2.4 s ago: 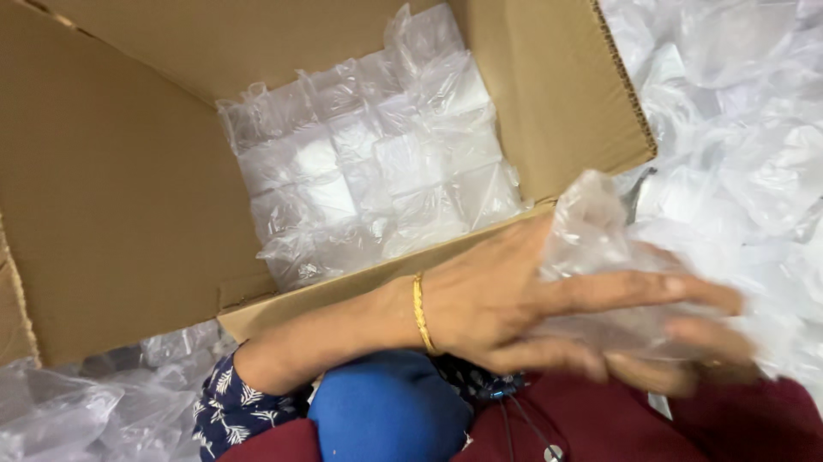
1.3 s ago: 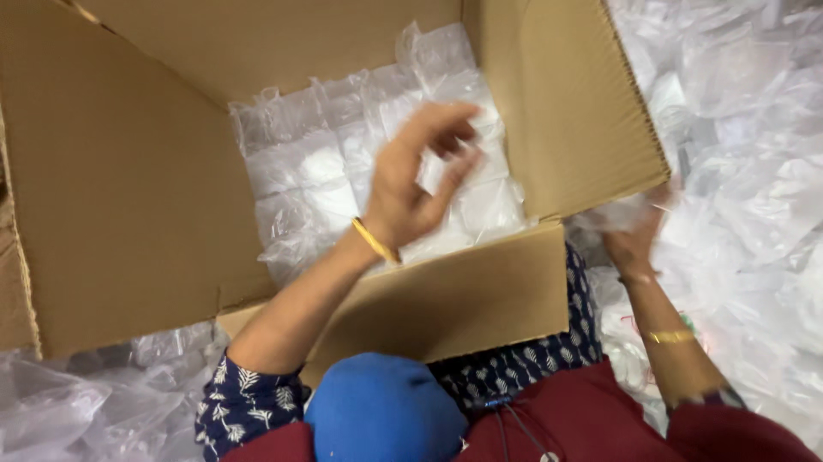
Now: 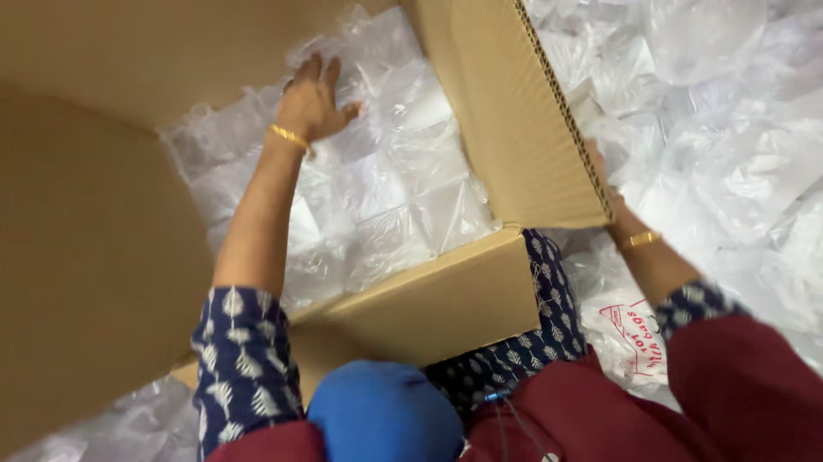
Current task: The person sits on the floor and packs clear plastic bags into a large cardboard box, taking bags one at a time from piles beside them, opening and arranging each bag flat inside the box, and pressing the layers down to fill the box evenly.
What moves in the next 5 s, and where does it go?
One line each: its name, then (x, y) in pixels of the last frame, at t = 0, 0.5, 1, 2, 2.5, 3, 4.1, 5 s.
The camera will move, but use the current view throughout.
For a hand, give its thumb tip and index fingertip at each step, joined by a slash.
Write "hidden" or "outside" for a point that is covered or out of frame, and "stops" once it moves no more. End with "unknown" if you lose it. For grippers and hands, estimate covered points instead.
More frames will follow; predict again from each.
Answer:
clear plastic bag packet: hidden (616, 351) (345, 234) (342, 248) (342, 248) hidden hidden hidden
clear plastic bag packet: hidden hidden (664, 199) (609, 272) (330, 152) hidden hidden hidden
clear plastic bag packet: hidden hidden hidden hidden (600, 179) (619, 207) (300, 123) hidden
left hand: (356, 103)/(336, 52) (530, 400)/(585, 266) (337, 249)/(325, 213) (528, 385)/(561, 287) (314, 151)/(292, 132) (384, 172)/(370, 134) (286, 116)/(258, 82) (300, 149)/(274, 94)
right hand: (547, 154)/(558, 115) (589, 374)/(676, 325) (603, 258)/(628, 196) (639, 347)/(693, 305) (587, 291)/(594, 230) (604, 244)/(645, 211) (631, 223)/(683, 183) (591, 237)/(640, 212)

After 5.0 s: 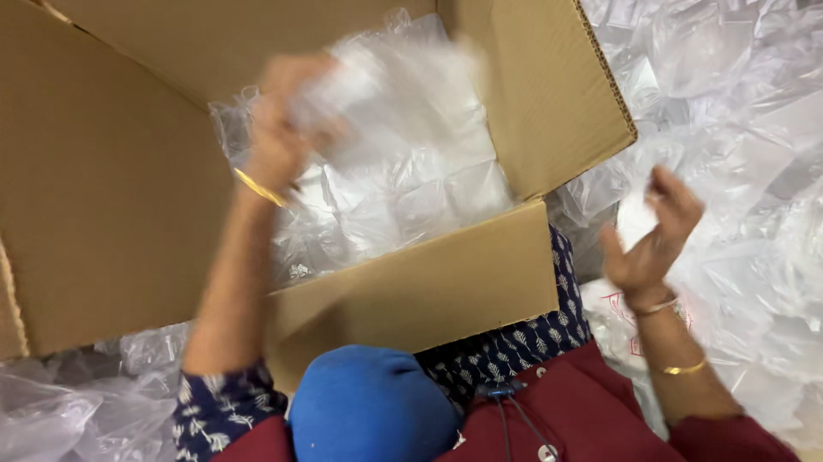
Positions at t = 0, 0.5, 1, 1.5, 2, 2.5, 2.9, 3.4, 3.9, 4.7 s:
clear plastic bag packet: (386, 96) (316, 81) (317, 77) (317, 77) (317, 77) (317, 77) hidden hidden hidden hidden
clear plastic bag packet: (592, 195) (585, 201) (620, 194) (313, 167) (322, 219) hidden hidden hidden hidden hidden
clear plastic bag packet: hidden hidden hidden (569, 200) (539, 194) (606, 284) (308, 192) hidden hidden hidden
left hand: (344, 127)/(331, 74) (345, 97)/(322, 59) (456, 185)/(465, 142) (281, 180)/(266, 135) (325, 222)/(321, 193) (517, 300)/(563, 254) (297, 181)/(272, 168) (358, 154)/(334, 109) (548, 362)/(608, 224) (466, 228)/(445, 175)
right hand: (599, 223)/(645, 196) (567, 225)/(588, 175) (575, 225)/(642, 175) (592, 198)/(633, 147) (522, 200)/(537, 163) (543, 295)/(592, 260) (660, 194)/(733, 148) (654, 220)/(683, 205) (571, 319)/(606, 263) (546, 270)/(507, 208)

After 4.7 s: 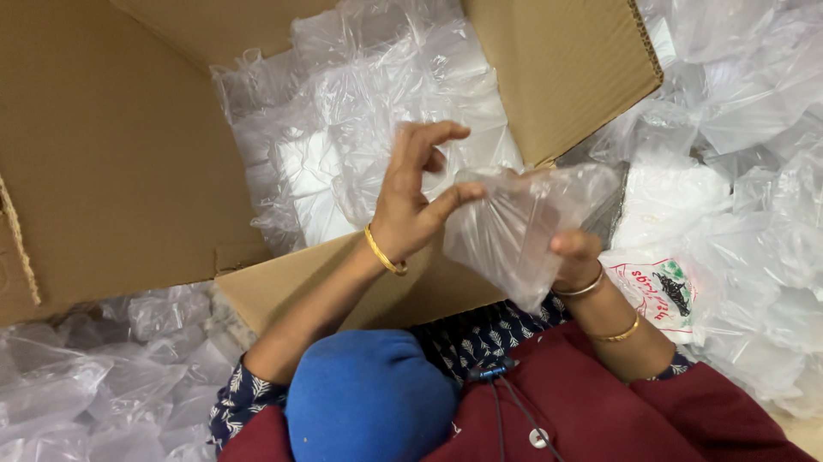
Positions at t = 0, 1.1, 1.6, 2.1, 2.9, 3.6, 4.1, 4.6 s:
clear plastic bag packet: (525, 228) (488, 205) (318, 111) (319, 91) hidden hidden hidden hidden
clear plastic bag packet: hidden hidden hidden (772, 189) (714, 176) (253, 53) (264, 56) (270, 47)
left hand: (475, 195)/(455, 141) (488, 243)/(472, 143) (348, 129)/(311, 75) (343, 114)/(307, 54) (464, 185)/(460, 102) (234, 34)/outside (321, 100)/(290, 59) (344, 76)/(316, 20)
right hand: (555, 239)/(516, 178) (493, 231)/(515, 143) (469, 201)/(484, 162) (727, 198)/(821, 187) (643, 211)/(749, 178) (449, 209)/(455, 168) (559, 235)/(577, 223) (672, 267)/(753, 211)

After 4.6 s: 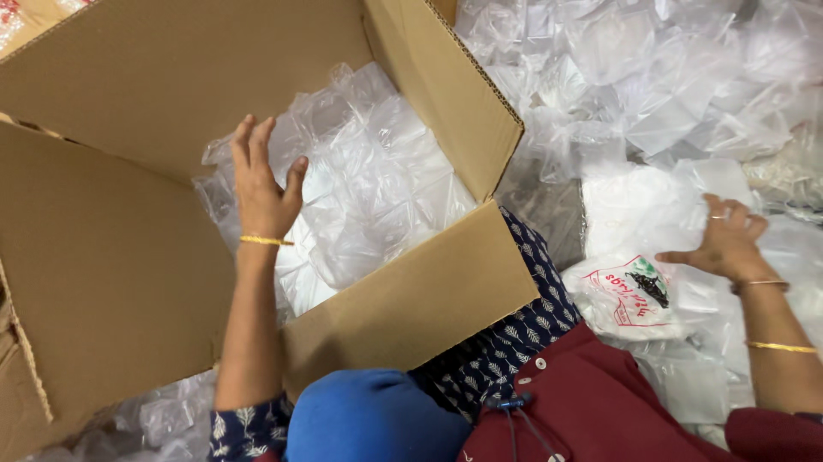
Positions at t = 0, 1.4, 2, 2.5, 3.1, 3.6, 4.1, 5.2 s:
clear plastic bag packet: hidden (436, 259) (434, 256) (432, 256) (431, 252) (428, 252) (350, 231) (371, 209)
left hand: (303, 160)/(270, 122) (433, 275)/(412, 234) (433, 300)/(423, 271) (439, 288)/(428, 229) (440, 284)/(453, 217) (446, 279)/(451, 215) (364, 226)/(361, 170) (387, 241)/(364, 169)
right hand: (654, 260)/(709, 191) (461, 275)/(450, 216) (455, 289)/(435, 207) (456, 289)/(435, 188) (451, 282)/(444, 186) (446, 277)/(441, 180) (432, 273)/(419, 191) (401, 241)/(378, 160)

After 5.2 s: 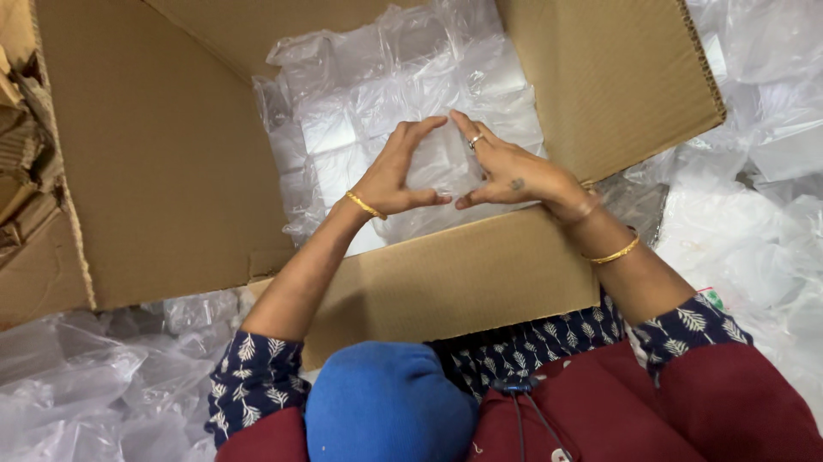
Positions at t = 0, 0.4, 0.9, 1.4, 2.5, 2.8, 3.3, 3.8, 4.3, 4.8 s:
clear plastic bag packet: (437, 164) (448, 161) (445, 159) (446, 162) (247, 76) (261, 74) (253, 76) (262, 87) (271, 88) (275, 96)
left hand: (445, 204)/(443, 119) (454, 195)/(453, 119) (457, 213)/(456, 134) (458, 221)/(444, 118) (283, 123)/(280, 49) (284, 110)/(273, 37) (274, 124)/(277, 57) (285, 122)/(292, 70) (291, 118)/(276, 46) (274, 115)/(274, 53)
right hand: (459, 208)/(458, 112) (451, 212)/(460, 101) (449, 209)/(458, 98) (456, 219)/(455, 101) (451, 223)/(430, 141) (451, 231)/(427, 156) (447, 228)/(422, 161) (451, 227)/(427, 166) (451, 228)/(426, 169) (453, 230)/(428, 174)

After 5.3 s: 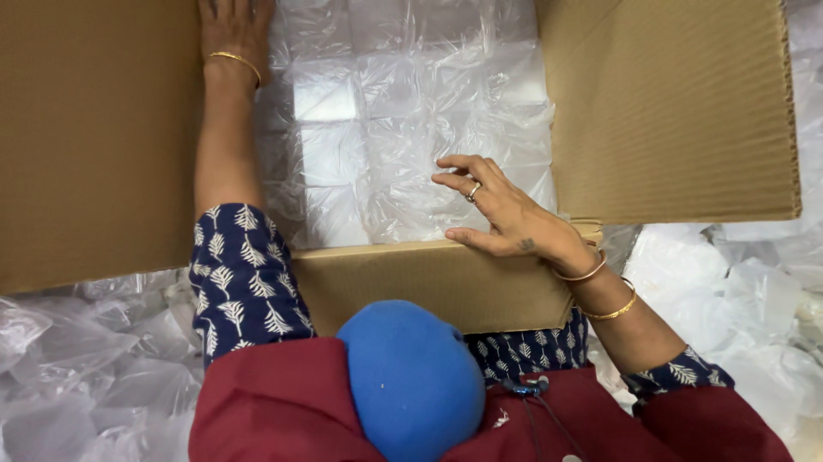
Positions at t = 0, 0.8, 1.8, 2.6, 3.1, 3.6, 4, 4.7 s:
clear plastic bag packet: (255, 32) (262, 38) hidden (281, 30) (372, 58) (372, 58) hidden hidden
clear plastic bag packet: hidden hidden hidden hidden (625, 186) (592, 288) (229, 53) (237, 54)
left hand: (265, 68)/outside (253, 84)/outside unknown
right hand: (449, 237)/(435, 177) (449, 238)/(434, 178) (452, 237)/(435, 180) (564, 273)/(575, 270) (626, 226)/(647, 176) (601, 333)/(644, 298) (456, 224)/(464, 198) (532, 277)/(547, 258)

